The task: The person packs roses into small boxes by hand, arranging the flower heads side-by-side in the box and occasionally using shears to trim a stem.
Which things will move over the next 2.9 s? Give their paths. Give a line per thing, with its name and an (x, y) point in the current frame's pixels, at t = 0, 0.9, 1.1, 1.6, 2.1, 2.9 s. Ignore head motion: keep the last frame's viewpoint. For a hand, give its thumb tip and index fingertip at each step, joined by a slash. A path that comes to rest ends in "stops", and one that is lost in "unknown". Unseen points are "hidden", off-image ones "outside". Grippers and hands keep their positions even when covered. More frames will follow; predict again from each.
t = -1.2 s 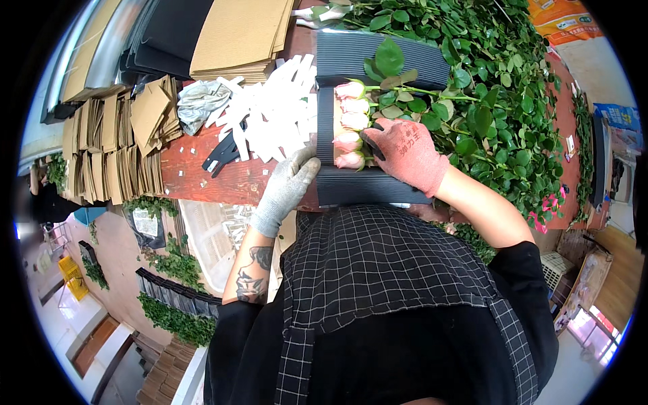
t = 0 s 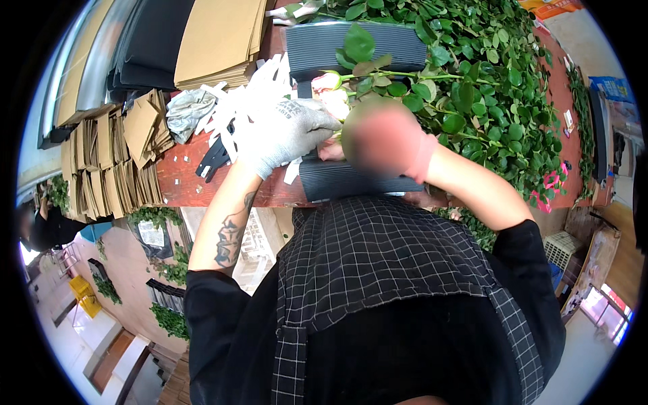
left hand: (327, 135)/(334, 128) (341, 159)/(331, 151) (341, 157)/(330, 150) (344, 151)/(342, 124) (345, 149)/(341, 124) (358, 150)/(341, 126)
right hand: (346, 136)/(343, 123) (351, 128)/(343, 108) (346, 130)/(332, 95) (362, 105)/(357, 86) (353, 110)/(358, 97) (358, 92)/(345, 81)

